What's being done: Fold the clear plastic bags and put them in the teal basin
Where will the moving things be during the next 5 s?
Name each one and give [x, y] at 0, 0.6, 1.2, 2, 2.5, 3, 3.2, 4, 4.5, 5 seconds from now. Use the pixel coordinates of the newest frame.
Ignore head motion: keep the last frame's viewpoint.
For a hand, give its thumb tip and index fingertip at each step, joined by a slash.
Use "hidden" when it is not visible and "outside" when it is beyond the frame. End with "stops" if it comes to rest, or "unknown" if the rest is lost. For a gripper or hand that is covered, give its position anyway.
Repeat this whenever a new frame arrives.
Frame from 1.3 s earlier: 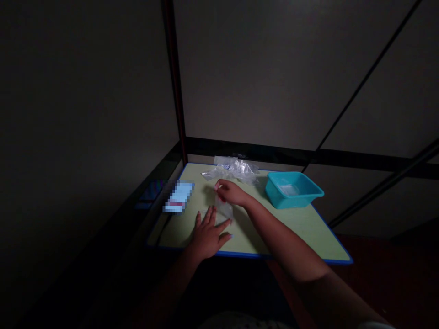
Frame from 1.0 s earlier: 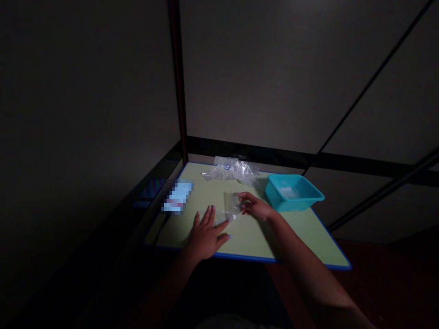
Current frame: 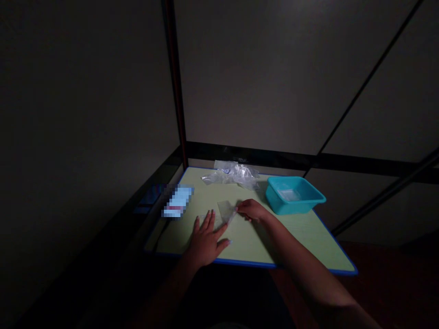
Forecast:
small clear plastic bag: [228, 214] [224, 214] [224, 212] [228, 215] [227, 216] [227, 215] [222, 214] [222, 215] [219, 217] [216, 221]
left hand: [228, 242]/[228, 224] [228, 242]/[229, 226] [226, 241]/[229, 224] [225, 207]/[225, 215] [226, 209]/[225, 209] [222, 204]/[226, 203] [211, 197]/[215, 194] [211, 220]/[213, 217] [205, 220]/[200, 204] [205, 216]/[200, 204]
right hand: [234, 210]/[238, 212] [230, 212]/[232, 212] [234, 217]/[232, 211] [234, 219]/[229, 214] [233, 220]/[229, 218] [232, 214]/[231, 218] [234, 219]/[231, 217] [235, 221]/[232, 217] [223, 214]/[225, 217] [220, 222]/[221, 221]

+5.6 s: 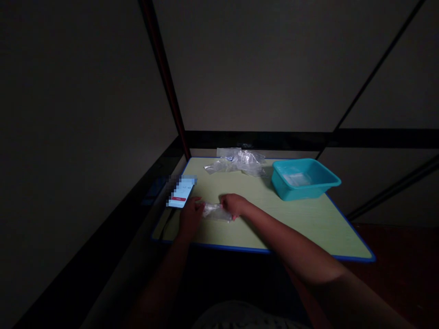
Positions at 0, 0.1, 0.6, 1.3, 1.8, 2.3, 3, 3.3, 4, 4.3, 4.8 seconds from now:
left hand: [203, 204]/[202, 199] [203, 204]/[202, 199] [202, 205]/[201, 200] [202, 202]/[201, 197] [222, 223]/[220, 207] [213, 221]/[209, 205] [216, 223]/[218, 207] [218, 224]/[217, 207] [216, 221]/[211, 206] [211, 218]/[202, 204] [235, 222]/[239, 208]
right hand: [223, 209]/[222, 211] [221, 209]/[222, 210] [222, 207]/[221, 198] [224, 209]/[219, 197] [220, 205]/[219, 201] [221, 205]/[220, 201] [223, 204]/[222, 199] [226, 203]/[224, 195] [224, 235]/[224, 214] stops

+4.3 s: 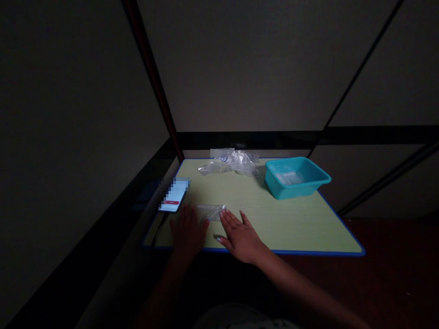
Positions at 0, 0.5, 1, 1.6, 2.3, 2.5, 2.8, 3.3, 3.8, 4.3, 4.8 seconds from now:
left hand: [205, 221]/[196, 207] [230, 224]/[233, 209] [211, 220]/[213, 206] [227, 223]/[227, 207] [209, 220]/[206, 204] [207, 218]/[205, 202] [205, 218]/[207, 206] [207, 218]/[209, 203] [217, 220]/[211, 205] [211, 220]/[204, 204] [216, 221]/[213, 206]
right hand: [218, 238]/[220, 215] [220, 239]/[218, 216] [219, 238]/[220, 215] [219, 239]/[219, 215] [218, 237]/[220, 213] [216, 225]/[216, 204] [210, 222]/[212, 203] [211, 221]/[212, 204] stops

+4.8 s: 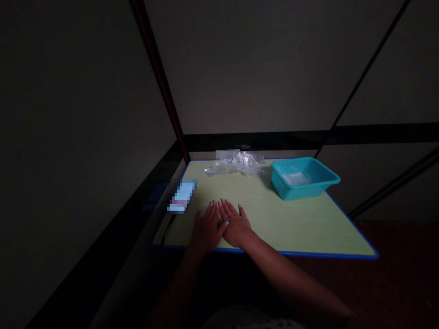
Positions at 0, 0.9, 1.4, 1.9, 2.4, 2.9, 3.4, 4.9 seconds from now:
small clear plastic bag: [216, 208] [217, 208] [220, 212] stops
left hand: [223, 222]/[220, 207] [228, 216]/[228, 201] [220, 214]/[214, 201] [217, 214]/[216, 202] [221, 218]/[219, 207] [219, 218]/[220, 209] [215, 219]/[221, 208] [218, 219]/[223, 209]
right hand: [220, 223]/[219, 205] [222, 232]/[224, 210] [222, 232]/[225, 209] [229, 224]/[224, 220] [234, 220]/[234, 221] [231, 223]/[229, 222] [228, 228]/[224, 223] [227, 230]/[224, 225]

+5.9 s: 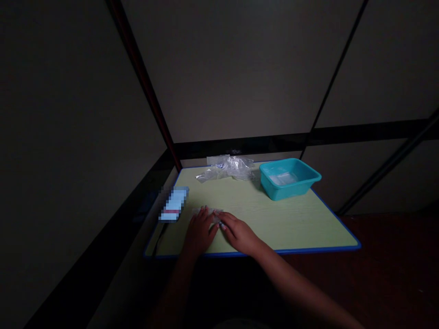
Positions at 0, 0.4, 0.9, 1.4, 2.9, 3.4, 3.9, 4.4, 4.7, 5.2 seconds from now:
small clear plastic bag: [215, 216] [215, 215] [217, 217] [221, 227] [230, 216] [233, 215] [233, 215] [233, 214] [224, 213] [228, 211]
left hand: [216, 225]/[215, 215] [215, 226]/[214, 211] [204, 222]/[210, 213] [222, 225]/[227, 231] [250, 241]/[235, 216] [245, 229]/[230, 211] [241, 227]/[233, 211] [248, 238]/[231, 211] [249, 239]/[233, 211] [248, 235]/[230, 210]
right hand: [223, 228]/[214, 215] [220, 231]/[214, 217] [229, 223]/[224, 214] [225, 217]/[222, 209] [241, 208]/[240, 201] [243, 209]/[240, 202] [243, 208]/[239, 200] [239, 206]/[235, 199] [228, 209]/[223, 202] [233, 205]/[223, 201]

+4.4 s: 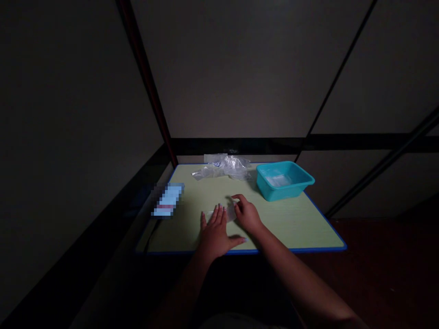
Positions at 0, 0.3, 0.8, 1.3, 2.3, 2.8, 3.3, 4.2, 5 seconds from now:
small clear plastic bag: [228, 213] [219, 212] [223, 210] [231, 216] [225, 222] [222, 219] stops
left hand: [242, 237]/[226, 210] [243, 238]/[228, 210] [243, 234]/[226, 209] [238, 237]/[229, 211] [219, 229]/[217, 233] [218, 226]/[216, 222] [215, 230]/[217, 220] [214, 228]/[218, 226] [216, 224]/[219, 220]
right hand: [235, 205]/[231, 198] [224, 208]/[219, 201] [228, 204]/[219, 199] [229, 211]/[227, 213] [228, 227]/[232, 225] [226, 220]/[220, 211] [224, 218]/[220, 208] [226, 215]/[219, 211] [224, 212]/[220, 208]

